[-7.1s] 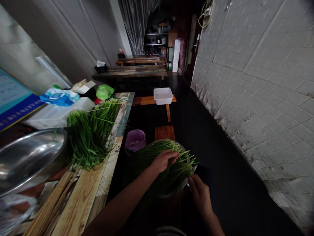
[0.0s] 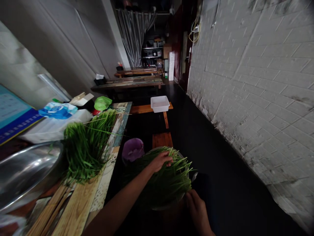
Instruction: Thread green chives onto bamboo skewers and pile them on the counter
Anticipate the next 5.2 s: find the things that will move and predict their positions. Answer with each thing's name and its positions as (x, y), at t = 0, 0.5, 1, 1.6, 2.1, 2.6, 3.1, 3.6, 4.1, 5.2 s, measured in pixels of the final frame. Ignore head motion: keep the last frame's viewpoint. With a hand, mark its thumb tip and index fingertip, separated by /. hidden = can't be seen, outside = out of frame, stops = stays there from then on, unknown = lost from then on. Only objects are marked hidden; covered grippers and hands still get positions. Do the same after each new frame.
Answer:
green chives on bamboo skewers: (170, 187) (170, 185) (169, 184) (170, 184) (170, 182) (170, 181) (170, 181) (170, 180) stops
left hand: (173, 158)/(172, 158) (177, 161)/(175, 165) (175, 160)/(174, 164) (176, 161)/(174, 164) (178, 165)/(178, 166) (176, 158)/(176, 161) (176, 159)/(176, 161) (178, 163)/(175, 169) (176, 156)/(179, 157) (178, 161)/(175, 167)
right hand: (187, 194)/(185, 200) (187, 190)/(185, 197) (186, 190)/(185, 197) (186, 189)/(185, 197) (185, 187)/(185, 194) (186, 187)/(185, 195) (186, 186)/(185, 194) (186, 185)/(185, 193) (191, 184)/(191, 194) (189, 183)/(189, 193)

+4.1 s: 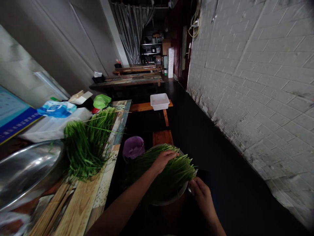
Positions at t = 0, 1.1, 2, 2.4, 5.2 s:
green chives on bamboo skewers: (175, 174) (173, 175) (173, 173) (176, 172) (85, 144)
left hand: (177, 153)/(179, 154) (179, 158)/(175, 164) (181, 159)/(175, 164) (182, 155)/(174, 162) (139, 145)/(139, 138)
right hand: (192, 180)/(192, 190) (190, 180)/(190, 188) (192, 169)/(192, 177) (192, 167)/(195, 176) unknown

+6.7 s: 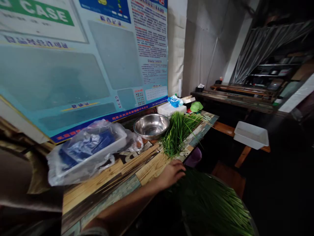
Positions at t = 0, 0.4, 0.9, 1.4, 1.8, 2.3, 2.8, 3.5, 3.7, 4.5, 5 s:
pair of bamboo skewers: hidden hidden hidden (155, 142) (174, 160) (228, 219) outside outside outside outside outside
small bunch of green chives: hidden hidden hidden hidden hidden hidden hidden (225, 206) (224, 188) (223, 221) (219, 217)
left hand: (185, 173)/(186, 171) (116, 159)/(119, 158) (104, 160)/(109, 158) (83, 158)/(86, 153) (164, 162)/(167, 158) (232, 230)/(232, 229) outside (251, 226)/(251, 226) (251, 201)/(248, 200) outside outside

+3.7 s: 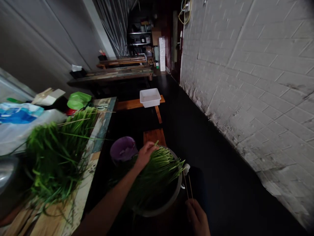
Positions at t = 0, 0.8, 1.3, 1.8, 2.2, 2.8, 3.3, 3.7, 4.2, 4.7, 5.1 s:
pair of bamboo skewers: (188, 187) (177, 190) (173, 189) (176, 189) (184, 188) (177, 186) (176, 188) (178, 189) (182, 187) (179, 183) (180, 183)
small bunch of green chives: (140, 157) (148, 181) (145, 182) (155, 197) (164, 200) (160, 199) (159, 200) (160, 200) (164, 200) stops
left hand: (156, 146)/(156, 147) (165, 170)/(167, 174) (163, 169)/(165, 174) (172, 190)/(173, 193) (170, 172)/(171, 170) (171, 170)/(171, 173) (170, 170)/(170, 173) (173, 180)/(174, 184) (171, 170)/(172, 170) (172, 169)/(171, 170) (170, 167)/(168, 168)
right hand: (188, 203)/(185, 207) (177, 207)/(172, 200) (174, 209)/(169, 202) (174, 202)/(171, 205) (178, 199)/(177, 207) (177, 201)/(176, 209) (177, 202)/(176, 210) (178, 200)/(176, 208) (180, 199)/(179, 207) stops

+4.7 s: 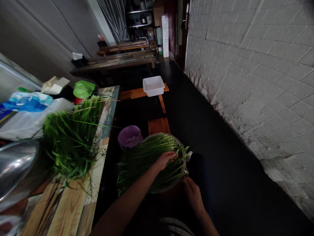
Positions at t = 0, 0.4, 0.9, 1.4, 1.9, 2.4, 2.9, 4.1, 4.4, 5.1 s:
pair of bamboo skewers: (183, 167) (184, 166) (183, 167) (184, 168) (182, 167) (182, 167) (182, 169) (188, 173) (187, 173) (189, 174)
small bunch of green chives: (167, 178) (168, 179) (167, 179) (168, 179) (166, 178) (166, 179) (167, 180) (171, 181) (170, 181) (173, 182)
left hand: (176, 154)/(176, 155) (174, 152)/(173, 153) (176, 152)/(175, 153) (176, 155)/(177, 156) (176, 153)/(176, 155) (175, 154)/(175, 156) (177, 159)/(177, 161) (174, 163)/(176, 164) (167, 158)/(170, 156) (186, 156)/(188, 156)
right hand: (184, 180)/(182, 186) (185, 181)/(183, 186) (185, 181)/(182, 186) (185, 182)/(183, 188) (183, 180)/(180, 185) (183, 180)/(181, 188) (182, 181)/(180, 188) (185, 185)/(184, 192) (185, 185)/(184, 191) (188, 187)/(187, 196)

